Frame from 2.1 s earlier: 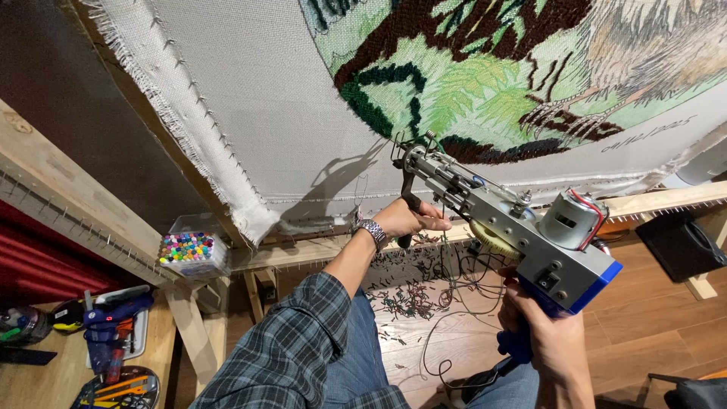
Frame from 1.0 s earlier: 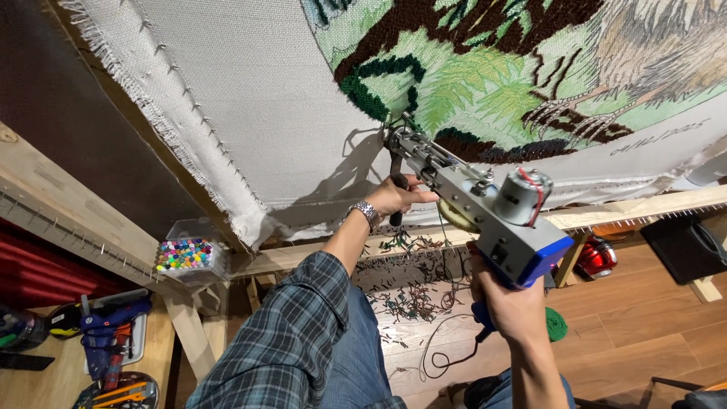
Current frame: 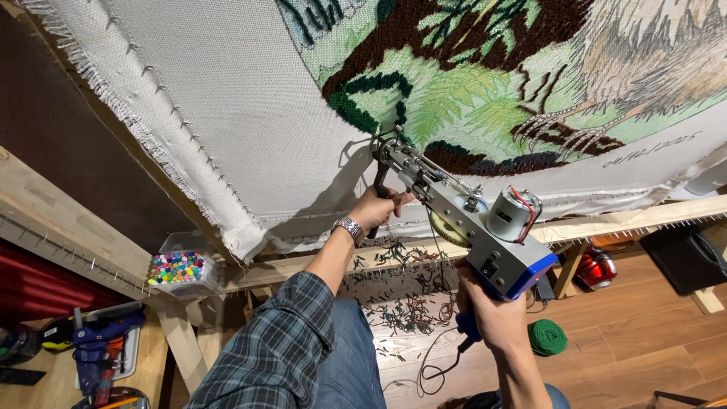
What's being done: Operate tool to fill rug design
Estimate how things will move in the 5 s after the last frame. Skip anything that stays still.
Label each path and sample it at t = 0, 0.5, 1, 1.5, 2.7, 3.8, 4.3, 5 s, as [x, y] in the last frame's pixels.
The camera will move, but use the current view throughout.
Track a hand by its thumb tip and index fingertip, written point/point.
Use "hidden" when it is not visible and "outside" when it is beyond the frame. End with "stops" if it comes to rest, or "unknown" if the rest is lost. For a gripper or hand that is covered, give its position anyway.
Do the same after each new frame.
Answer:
silver and blue tufting gun: [479, 228] [477, 228] [488, 222] [509, 242] [520, 268] [492, 230] [502, 236] [555, 271]
left hand: [414, 195]/[399, 214] [411, 195]/[388, 211] [413, 190]/[388, 209] [431, 208]/[427, 202] [443, 236]/[415, 241] [425, 192]/[417, 192] [426, 199]/[430, 203] [449, 234]/[459, 226]
right hand: [465, 278]/[464, 277] [464, 275]/[461, 278] [470, 272]/[465, 266] [494, 297]/[493, 293] [506, 317]/[498, 302] [472, 276]/[470, 278] [478, 286]/[480, 281] [529, 325]/[527, 313]

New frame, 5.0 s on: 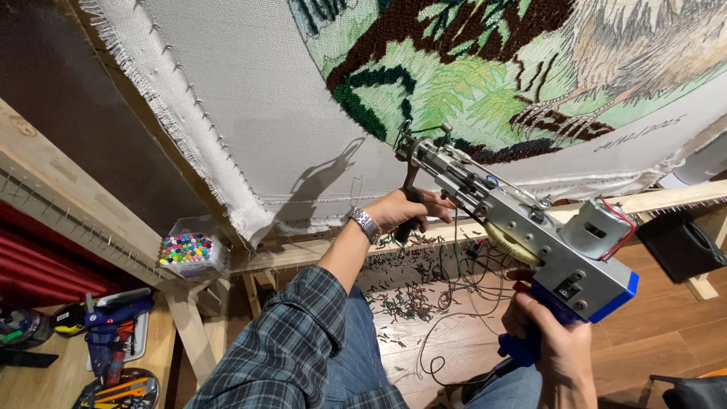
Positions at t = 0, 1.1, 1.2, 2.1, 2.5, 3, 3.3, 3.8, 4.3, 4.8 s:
silver and blue tufting gun: [543, 244] [504, 226] [501, 223] [492, 206] [501, 210] [553, 261] [545, 260] [557, 265] [532, 257] [530, 255]
left hand: [444, 214]/[454, 208] [438, 208]/[434, 213] [438, 204]/[434, 208] [425, 182]/[424, 186] [431, 183]/[427, 186] [456, 208]/[459, 213] [446, 224]/[447, 224] [395, 160]/[400, 160] [445, 223]/[442, 220] [448, 227]/[449, 230]
right hand: [518, 294]/[516, 283] [486, 277]/[482, 263] [485, 272]/[478, 258] [473, 253]/[470, 249] [482, 263]/[486, 261] [527, 312]/[516, 290] [520, 314]/[514, 292] [530, 315]/[522, 295] [513, 314]/[507, 293] [512, 310]/[503, 289]

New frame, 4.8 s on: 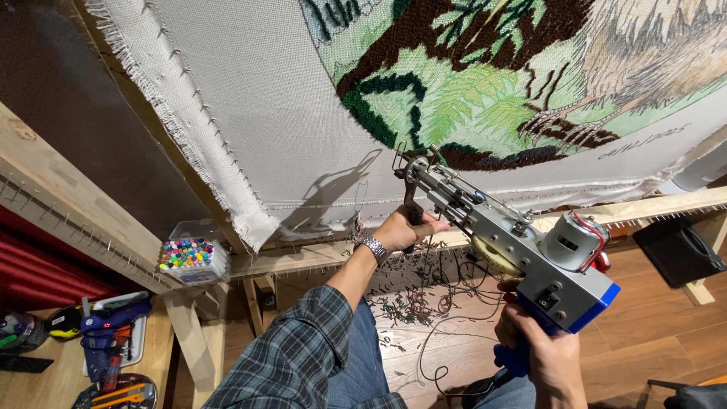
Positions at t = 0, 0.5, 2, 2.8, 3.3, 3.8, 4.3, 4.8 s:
silver and blue tufting gun: [527, 254] [518, 244] [492, 217] [531, 258] [516, 253] [510, 244] [482, 215] [491, 208]
left hand: [447, 226]/[448, 230] [446, 228]/[444, 220] [430, 187]/[418, 182] [455, 221]/[448, 229] [440, 218]/[432, 215] [436, 217]/[435, 214] [428, 193]/[415, 185] [433, 188]/[420, 179]
right hand: [509, 308]/[501, 288] [500, 297]/[499, 285] [473, 263]/[467, 254] [512, 311]/[504, 292] [498, 308]/[490, 291] [494, 299]/[486, 284] [469, 262]/[460, 255] [476, 262]/[478, 263]

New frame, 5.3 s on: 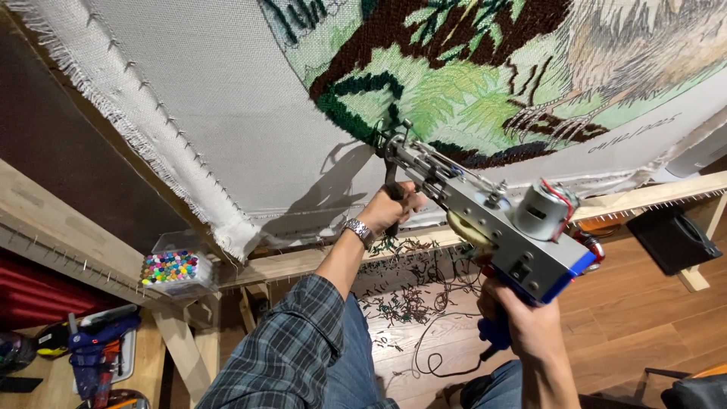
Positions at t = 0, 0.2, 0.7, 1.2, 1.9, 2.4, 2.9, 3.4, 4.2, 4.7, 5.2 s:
silver and blue tufting gun: [502, 228] [524, 250] [527, 253] [510, 241] [479, 216] [485, 216] [508, 229] [542, 257] [528, 261] [527, 261] [511, 249]
left hand: [422, 197]/[420, 194] [434, 212]/[432, 218] [440, 221]/[446, 225] [432, 232]/[429, 235] [422, 199]/[415, 192] [424, 197]/[420, 187] [416, 211]/[420, 197] [384, 167]/[389, 169] [442, 225]/[426, 239] [430, 240]/[437, 234] [438, 222]/[424, 207]
right hand: [491, 281]/[487, 272] [506, 309]/[498, 288] [509, 311]/[497, 290] [496, 299]/[486, 287] [466, 267]/[459, 259] [468, 266]/[460, 259] [494, 283]/[486, 266] [519, 317]/[511, 300] [514, 322]/[501, 295] [514, 324]/[502, 301] [499, 310]/[488, 290]

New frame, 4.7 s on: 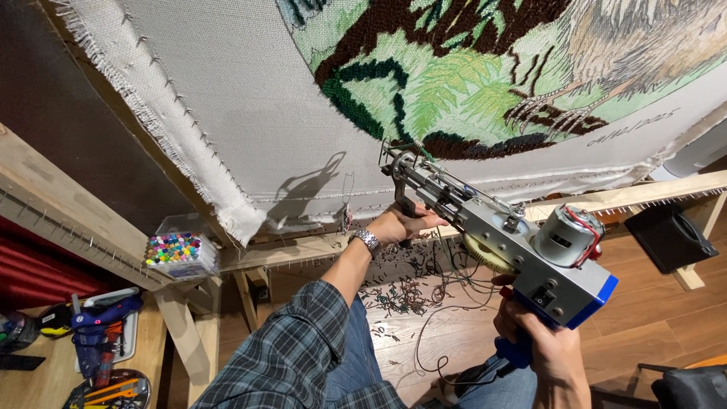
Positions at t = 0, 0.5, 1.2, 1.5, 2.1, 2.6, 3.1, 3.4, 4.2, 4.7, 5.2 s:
silver and blue tufting gun: [521, 247] [506, 234] [494, 222] [479, 206] [489, 204] [531, 238] [543, 244] [558, 248] [518, 241] [511, 233] [481, 208]
left hand: [427, 227]/[434, 222] [435, 208]/[422, 195] [426, 197]/[414, 184] [416, 185]/[405, 174] [420, 181]/[409, 168] [444, 201]/[429, 179] [445, 197]/[449, 194] [449, 216]/[456, 223] [437, 222]/[426, 231] [435, 220]/[423, 228] [422, 189]/[409, 180]
right hand: [506, 303]/[495, 283] [493, 291]/[482, 273] [477, 273]/[467, 262] [460, 250]/[454, 247] [470, 256]/[483, 262] [509, 297]/[498, 275] [523, 304]/[510, 280] [536, 311]/[519, 286] [503, 297]/[491, 279] [497, 289]/[485, 273] [461, 255]/[453, 246]

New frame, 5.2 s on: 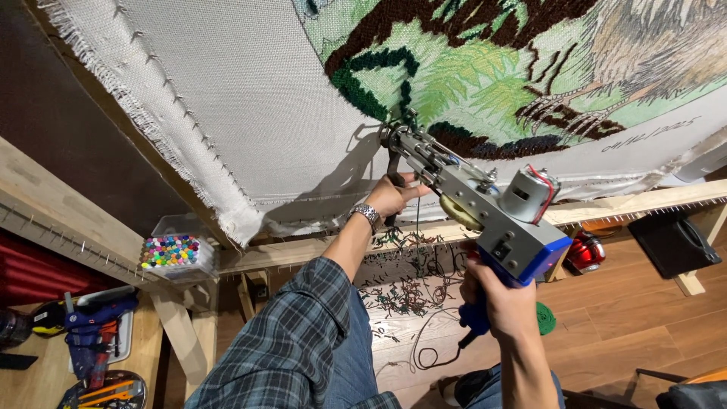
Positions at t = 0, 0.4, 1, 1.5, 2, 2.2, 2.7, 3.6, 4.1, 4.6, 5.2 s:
silver and blue tufting gun: [491, 211] [497, 209] [520, 238] [546, 255] [530, 251] [529, 249] [522, 244] [494, 214] [506, 214] [529, 241] [577, 267]
left hand: [430, 189]/[415, 179] [434, 184]/[417, 175] [440, 201]/[426, 204] [454, 210]/[451, 212] [451, 219]/[449, 219] [454, 222]/[449, 226] [444, 229]/[439, 231] [424, 200]/[420, 183] [439, 187]/[426, 177] [448, 203]/[440, 209] [474, 225]/[462, 235]
right hand: [471, 260]/[463, 250] [474, 261]/[474, 263] [501, 298]/[497, 277] [525, 318]/[516, 292] [515, 312]/[507, 288] [514, 310]/[503, 291] [510, 305]/[498, 285] [474, 263]/[468, 260] [484, 266]/[478, 260] [511, 301]/[504, 290] [551, 333]/[541, 305]

